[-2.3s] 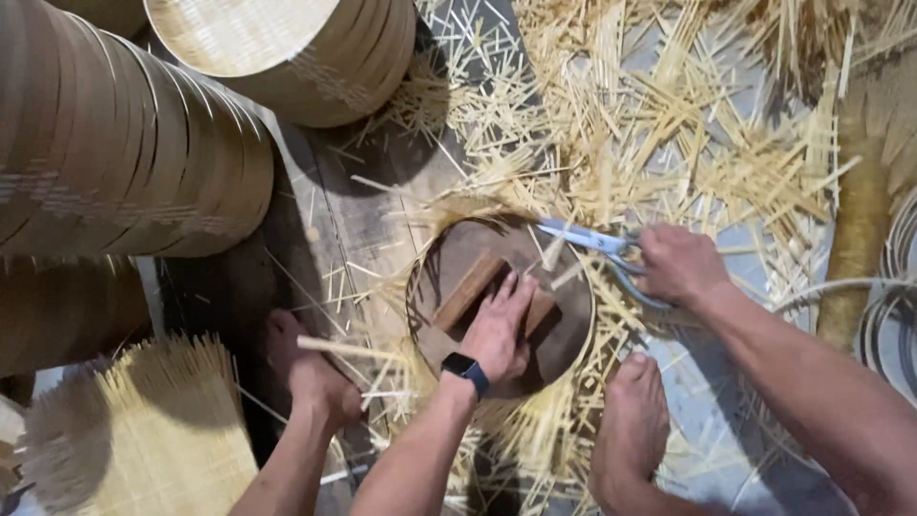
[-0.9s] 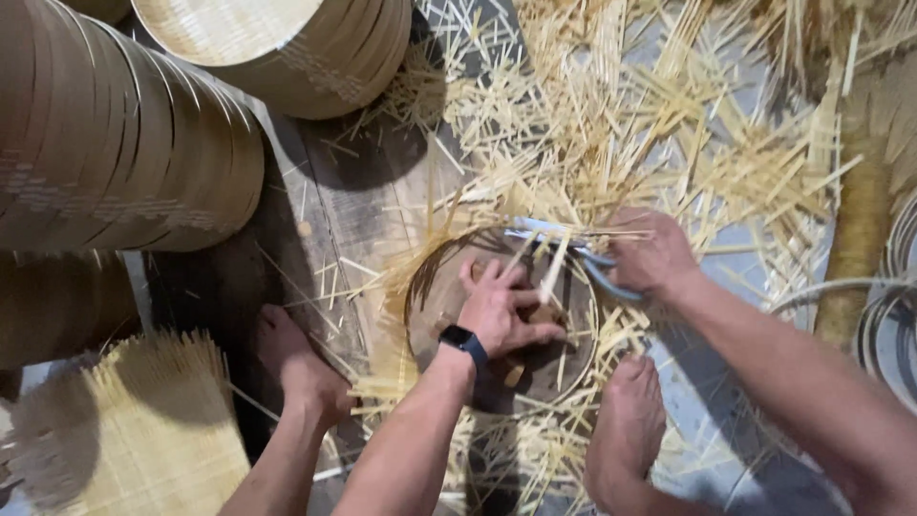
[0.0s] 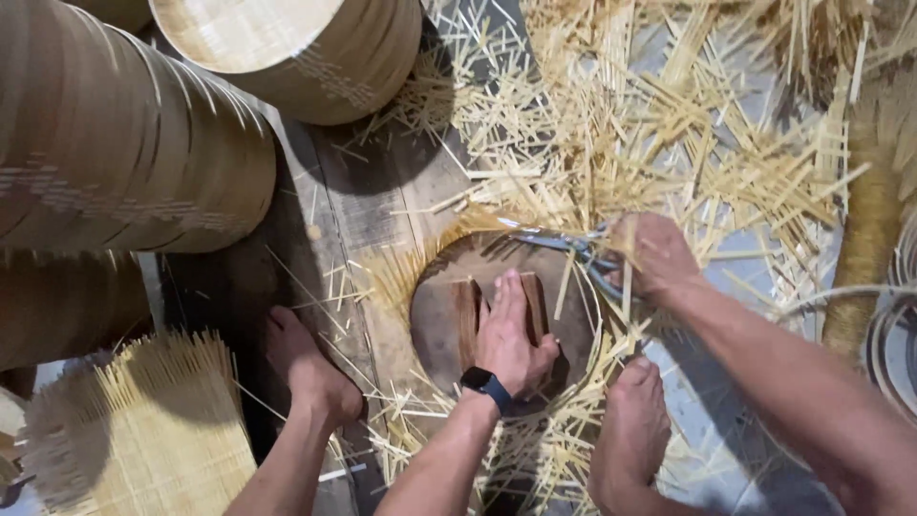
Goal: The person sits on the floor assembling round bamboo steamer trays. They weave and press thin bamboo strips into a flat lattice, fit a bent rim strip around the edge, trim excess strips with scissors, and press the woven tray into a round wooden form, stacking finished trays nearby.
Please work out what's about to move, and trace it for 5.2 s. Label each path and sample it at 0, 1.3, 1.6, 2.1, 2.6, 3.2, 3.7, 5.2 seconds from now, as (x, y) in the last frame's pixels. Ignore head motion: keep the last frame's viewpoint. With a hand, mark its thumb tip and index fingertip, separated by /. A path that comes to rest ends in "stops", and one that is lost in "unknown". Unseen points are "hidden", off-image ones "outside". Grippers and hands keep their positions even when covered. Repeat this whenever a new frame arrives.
blue-grey scissors: (579, 248) (599, 250) (592, 247) (611, 270) (574, 239) (555, 253) (655, 176) (748, 248)
round wooden form with two handles: (503, 321) (504, 313) (505, 313) (500, 313) (504, 320) (496, 334) (498, 332) (501, 345)
round woven bamboo tray: (503, 321) (501, 312) (501, 312) (495, 313) (498, 321) (489, 335) (493, 333) (504, 347)
left hand: (546, 344)/(508, 274) (533, 293)/(474, 264) (535, 300)/(496, 259) (535, 297)/(515, 269) (552, 332)/(539, 297) (548, 376)/(539, 337) (544, 373)/(540, 331) (539, 264)/(521, 256)
right hand: (611, 253)/(624, 259) (635, 284)/(652, 277) (624, 269)/(649, 259) (631, 259)/(641, 250) (626, 259)/(630, 241) (611, 258)/(619, 244) (656, 221)/(663, 220) (591, 336)/(598, 339)

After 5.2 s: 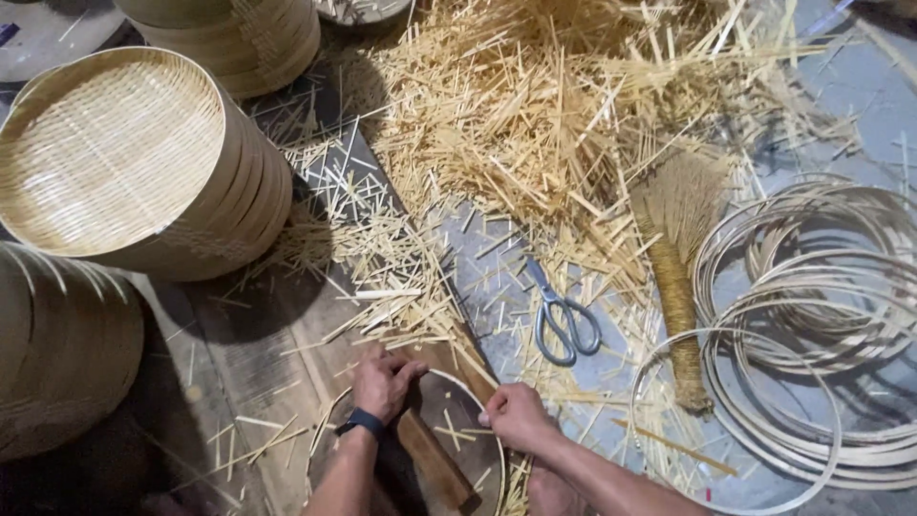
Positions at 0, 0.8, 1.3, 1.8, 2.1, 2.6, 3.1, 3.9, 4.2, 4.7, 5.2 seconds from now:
round wooden form with two handles: (408, 456) (398, 464) (402, 456) (403, 426) (402, 434) (359, 397) (385, 414) (321, 413) stops
round woven bamboo tray: (408, 456) (399, 461) (403, 454) (404, 425) (402, 432) (327, 388) (365, 378) (328, 407) (377, 421) (381, 371) (152, 128)
left hand: (422, 365)/(405, 362) (312, 429)/(306, 432) (317, 494)/(311, 512) (427, 515)/(428, 503) (412, 504)/(405, 490) (344, 480)/(313, 433) (321, 431)/(311, 391) (180, 425)/(212, 454) (251, 408)/(265, 414) (457, 454)/(443, 413) (181, 232)/(210, 215)
right hand: (483, 418)/(490, 418) (477, 440)/(490, 429) (482, 431)/(491, 430) (484, 396)/(490, 401) (481, 400)/(493, 394) (383, 422)/(396, 405) (373, 441)/(365, 411) (493, 453)/(480, 446) (516, 463)/(494, 450) (499, 456)/(491, 446) (518, 444)/(511, 441)

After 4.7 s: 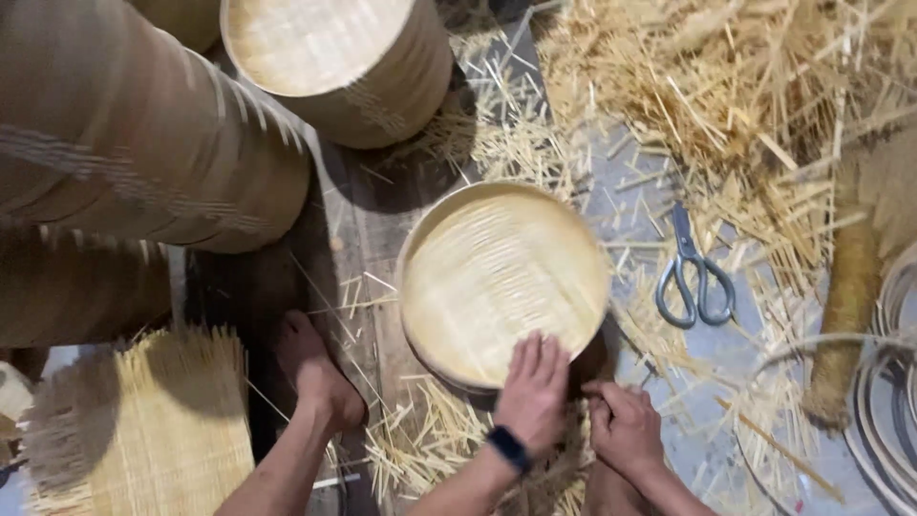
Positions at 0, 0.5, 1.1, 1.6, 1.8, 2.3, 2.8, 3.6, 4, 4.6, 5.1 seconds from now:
round woven bamboo tray: (503, 285) outside (324, 33) (342, 25) stops
square woven bamboo mat: (140, 437) (140, 437) (140, 437) (140, 437) (125, 475) (10, 480) (479, 304) (514, 301) (509, 288) (500, 288) (500, 288)
bamboo rim hoop: (845, 434) (845, 434) (845, 434) (845, 434) (845, 434) (845, 434) (845, 434) outside outside (553, 279) (470, 271)
left hand: (557, 386)/(557, 344) (373, 98)/(399, 87) (342, 118)/(353, 81) (353, 352)/(339, 336) (342, 386)/(333, 363) (278, 458)/(301, 396) (476, 374)/(476, 353) (411, 321)/(403, 320) (413, 311)/(361, 287) (409, 249)/(437, 258) (377, 273)/(397, 271)
right hand: (596, 405)/(590, 393) (610, 404)/(603, 398) (612, 425)/(602, 411) (613, 375)/(600, 365) (606, 362)/(599, 350) (599, 346)/(593, 335) (596, 290)/(594, 286) (785, 360)/(808, 355) (792, 491)/(789, 480) (705, 238)/(701, 176) (608, 218)/(604, 183)

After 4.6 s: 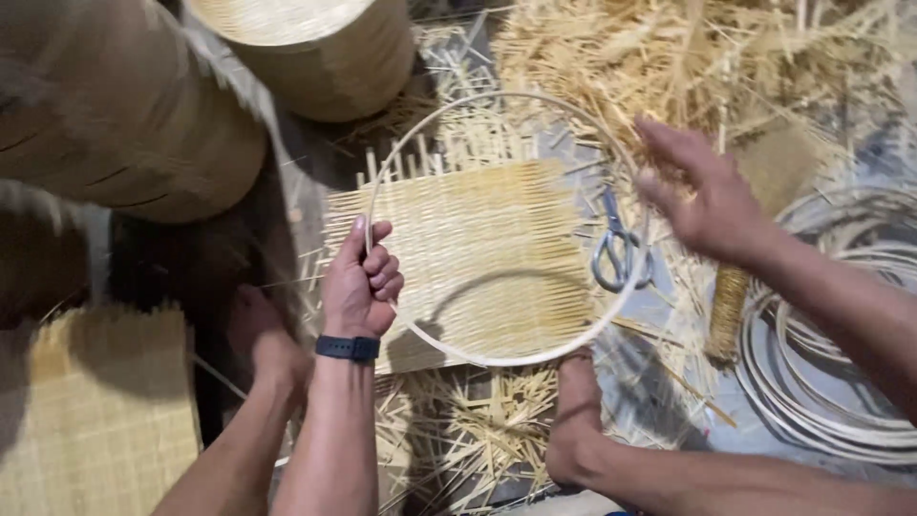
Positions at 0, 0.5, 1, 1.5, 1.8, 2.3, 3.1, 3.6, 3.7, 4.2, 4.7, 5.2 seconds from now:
bamboo rim hoop: (507, 228) (439, 223) (451, 252) (451, 256) (450, 252) (394, 153) (512, 419) (519, 388) (514, 382) (509, 342) (470, 314) (459, 279)
left hand: (355, 220)/(384, 229) (317, 250)/(338, 248) (364, 286)/(349, 271) (361, 293)/(350, 280) (364, 288)/(354, 275) (320, 252)/(345, 230) (392, 307)/(422, 375) (405, 310)/(416, 349) (400, 312)/(414, 349) (392, 303)/(403, 344) (347, 263)/(362, 281) (326, 270)/(358, 277)
right hand: (628, 193)/(623, 141) (543, 191)/(538, 161) (530, 226)/(532, 208) (526, 225)/(532, 218) (528, 219)/(533, 213) (513, 191)/(542, 181) (432, 370)/(455, 347) (455, 281)/(509, 285) (465, 263)/(515, 278) (524, 214)/(544, 239) (567, 228)/(548, 249) (568, 226)/(549, 225)

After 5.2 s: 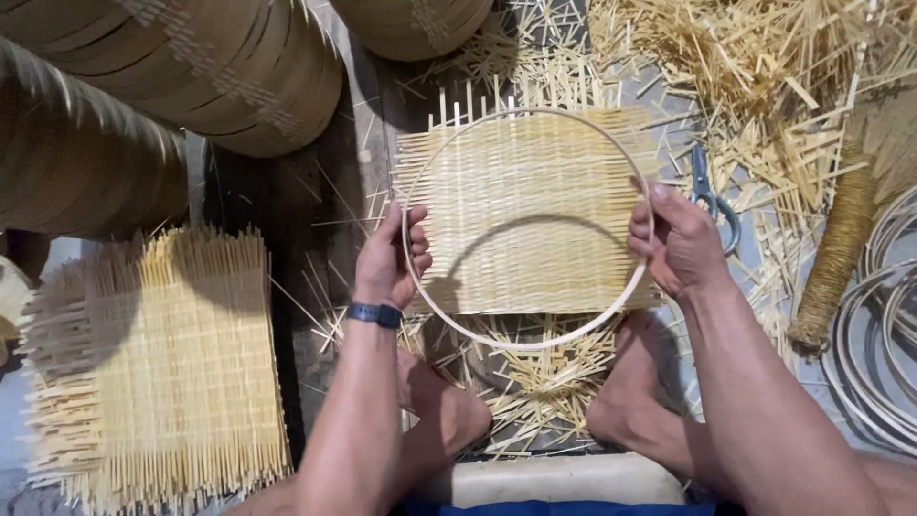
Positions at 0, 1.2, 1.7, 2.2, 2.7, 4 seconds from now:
square woven bamboo mat: (527, 209) (527, 209) (527, 209) (527, 209) (527, 209) (545, 199)
left hand: (394, 205)/(423, 216) (422, 231)/(413, 225) (421, 237)/(414, 230) (469, 162)/(457, 142) (497, 145)/(500, 135) (513, 144)/(517, 137)
right hand: (658, 186)/(634, 185) (603, 206)/(609, 197) (604, 215)/(611, 209) (521, 319)/(518, 235) (512, 351)/(528, 344) (536, 197)/(537, 168)

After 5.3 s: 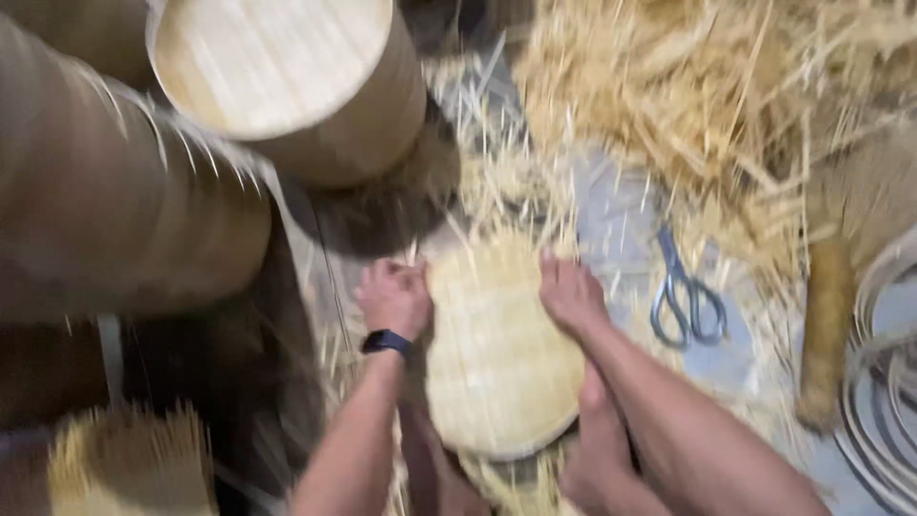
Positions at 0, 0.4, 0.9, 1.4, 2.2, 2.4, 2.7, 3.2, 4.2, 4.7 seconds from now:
blue-grey scissors: (679, 287) (679, 287) (679, 287) (679, 287) (679, 287) (679, 287) (679, 287) (680, 259) (601, 315) (597, 288)
round wooden form with two handles: hidden hidden hidden hidden (502, 334) (507, 338) (506, 367) (487, 355) (499, 360) (497, 355)
square woven bamboo mat: (499, 344) (486, 334) (480, 319) (478, 306) (506, 338) (511, 342) (506, 372) (490, 361) (503, 366) (500, 361)
bamboo rim hoop: (499, 348) (486, 334) (480, 319) (478, 306) (503, 335) (508, 339) (506, 369) (488, 355) (500, 362) (499, 357)
left hand: (421, 245)/(419, 262) (387, 255)/(399, 270) (352, 329)/(357, 338) (317, 360)/(348, 338) (500, 352)/(422, 340) (487, 376)/(423, 333) (486, 377)/(452, 324) (459, 295)/(444, 242) (538, 373)/(513, 312) (532, 379)/(511, 314)
right hand: (547, 243)/(554, 258) (578, 235)/(580, 235) (617, 306)/(623, 316) (652, 272)/(616, 271) (509, 338)/(462, 300) (520, 348)/(483, 308) (534, 346)/(523, 297) (667, 302)/(693, 280) (613, 331)/(639, 323) (620, 307)/(635, 289)

